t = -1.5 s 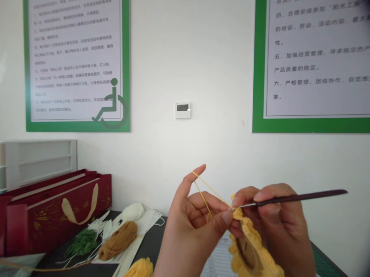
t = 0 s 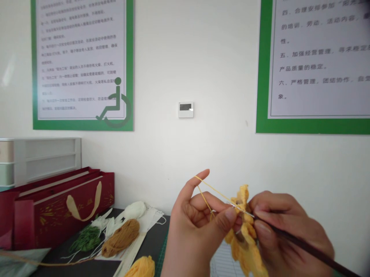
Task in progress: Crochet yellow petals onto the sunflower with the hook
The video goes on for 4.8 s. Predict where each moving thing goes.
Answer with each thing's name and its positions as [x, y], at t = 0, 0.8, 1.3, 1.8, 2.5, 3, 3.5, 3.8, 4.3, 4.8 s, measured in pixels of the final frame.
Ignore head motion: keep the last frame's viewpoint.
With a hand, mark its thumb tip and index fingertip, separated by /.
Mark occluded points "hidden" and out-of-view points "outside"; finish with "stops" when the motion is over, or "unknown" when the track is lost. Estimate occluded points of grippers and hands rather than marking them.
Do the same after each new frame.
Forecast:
dark-handled crochet hook: [298, 242] [286, 199] [273, 197] [279, 209] [289, 231] [298, 206] [256, 211] [302, 211] [310, 206] [316, 241]
yellow crocheted sunflower: [245, 235] [239, 240] [241, 238] [252, 241] [247, 236] [245, 242] [251, 233] [264, 245] [248, 243] [245, 241]
left hand: [243, 208]/[209, 172] [236, 200]/[208, 167] [239, 202]/[215, 172] [253, 215]/[234, 179] [250, 211]/[230, 178] [248, 217]/[240, 189] [255, 218]/[238, 180] [254, 217]/[238, 183] [244, 210]/[234, 190] [242, 207]/[232, 190]
right hand: [250, 224]/[263, 221] [268, 196]/[257, 207] [263, 194]/[255, 209] unknown

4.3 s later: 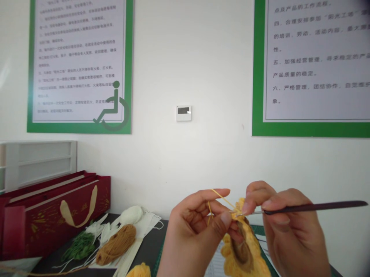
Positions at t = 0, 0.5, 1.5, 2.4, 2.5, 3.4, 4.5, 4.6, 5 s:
dark-handled crochet hook: [301, 208] [306, 241] [298, 238] [247, 216] [252, 220] hidden [240, 211] [248, 210] [289, 208]
yellow crocheted sunflower: [243, 245] [240, 244] [236, 241] [243, 231] [248, 233] [246, 237] [238, 227] [242, 227] [256, 248]
left hand: [239, 212]/[230, 193] [237, 210]/[228, 193] [237, 206]/[225, 188] [245, 214]/[234, 191] [250, 219]/[241, 195] [252, 224]/[245, 203] [237, 210]/[227, 191] [241, 213]/[232, 198] [250, 215]/[240, 200]
right hand: [276, 213]/[270, 211] [262, 225]/[258, 225] [261, 222]/[254, 217] [247, 222]/[251, 232] [251, 223]/[254, 236] unknown

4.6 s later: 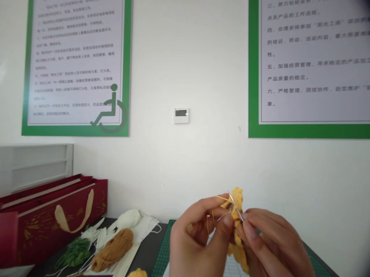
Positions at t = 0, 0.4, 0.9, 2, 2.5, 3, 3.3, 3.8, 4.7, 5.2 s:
dark-handled crochet hook: [243, 212] [281, 209] [287, 207] [239, 227] [235, 225] [231, 223] [231, 223] [255, 202] [275, 220] [272, 236]
yellow crocheted sunflower: [237, 229] [249, 250] [239, 249] [230, 250] [227, 230] [225, 232] [223, 238] [234, 240] [229, 246] [227, 249]
left hand: [236, 215]/[227, 200] [244, 217]/[235, 202] [232, 218]/[236, 211] [235, 216]/[229, 202] [230, 208]/[220, 195] [230, 207]/[221, 198] [220, 205]/[219, 200] [230, 210]/[224, 209] [224, 210]/[222, 184] [235, 211]/[220, 191]

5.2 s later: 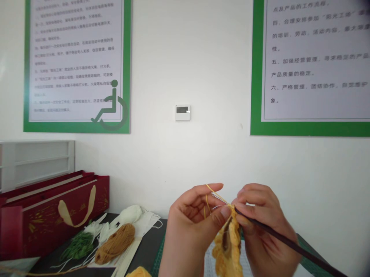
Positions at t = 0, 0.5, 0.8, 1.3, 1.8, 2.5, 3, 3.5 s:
dark-handled crochet hook: [275, 233] [248, 222] [290, 208] [274, 200] [266, 199] [266, 203] [266, 202] [264, 197]
yellow crocheted sunflower: [228, 245] [235, 250] [228, 248] [240, 253] [239, 260] [231, 241] [234, 243] [231, 245]
left hand: [237, 208]/[222, 188] [248, 225]/[238, 200] [238, 227]/[232, 201] [234, 230]/[235, 210] [234, 239]/[234, 222] [233, 207]/[222, 188] [229, 205]/[222, 190] [231, 207]/[223, 194]
right hand: [237, 212]/[237, 212] [250, 226]/[252, 227] [274, 209]/[265, 210] [268, 202]/[260, 208] [265, 200]/[257, 210] [240, 201]/[236, 200] [243, 201]/[240, 199] [254, 200]/[248, 202]

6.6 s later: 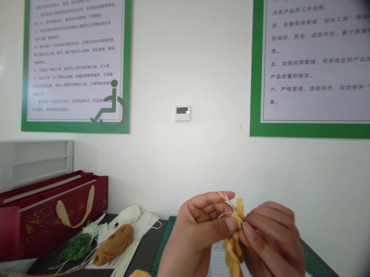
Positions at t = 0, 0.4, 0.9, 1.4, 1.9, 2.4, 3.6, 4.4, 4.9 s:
dark-handled crochet hook: [242, 220] [264, 201] [267, 206] [260, 197] [300, 217] [301, 244] [288, 209] [299, 222] [299, 234]
yellow crocheted sunflower: [234, 240] [236, 249] [241, 244] [239, 250] [232, 251] [229, 252] [231, 251] [232, 252] [235, 245]
left hand: [241, 220]/[229, 195] [237, 227]/[230, 210] [237, 211]/[228, 195] [235, 214]/[230, 203] [235, 212]/[230, 207] [231, 210]/[228, 203] [241, 220]/[229, 203] [242, 220]/[229, 202] [238, 217]/[228, 202]
right hand: [254, 222]/[253, 237] [262, 200]/[255, 210] [246, 206]/[244, 205] [256, 197]/[251, 201] [274, 218]/[267, 217] [262, 236]/[262, 228] [272, 214]/[266, 213] [272, 223]/[266, 220] [264, 230]/[258, 223]

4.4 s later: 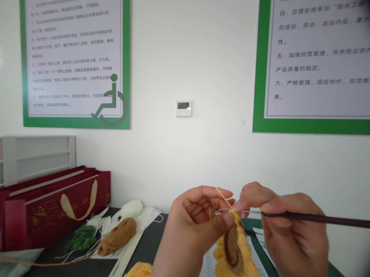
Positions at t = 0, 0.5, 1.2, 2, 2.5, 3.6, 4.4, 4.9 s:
dark-handled crochet hook: [306, 218] [306, 230] [296, 240] [297, 233] [281, 245] [260, 237] [248, 190] [266, 234]
yellow crocheted sunflower: [234, 246] [237, 239] [235, 239] [232, 239] [233, 239] [230, 238] [236, 234] [235, 239]
left hand: [245, 214]/[231, 197] [241, 211]/[230, 197] [229, 209]/[226, 196] [233, 210]/[225, 195] [232, 206]/[225, 193] [232, 197]/[221, 182] [233, 201]/[228, 196] [240, 206]/[226, 183]
right hand: [277, 218]/[270, 215] [268, 225]/[262, 218] [257, 227]/[252, 218] [259, 226]/[255, 218] [252, 230]/[250, 225] [241, 216]/[236, 209] [247, 186]/[242, 204] [238, 209]/[238, 210]

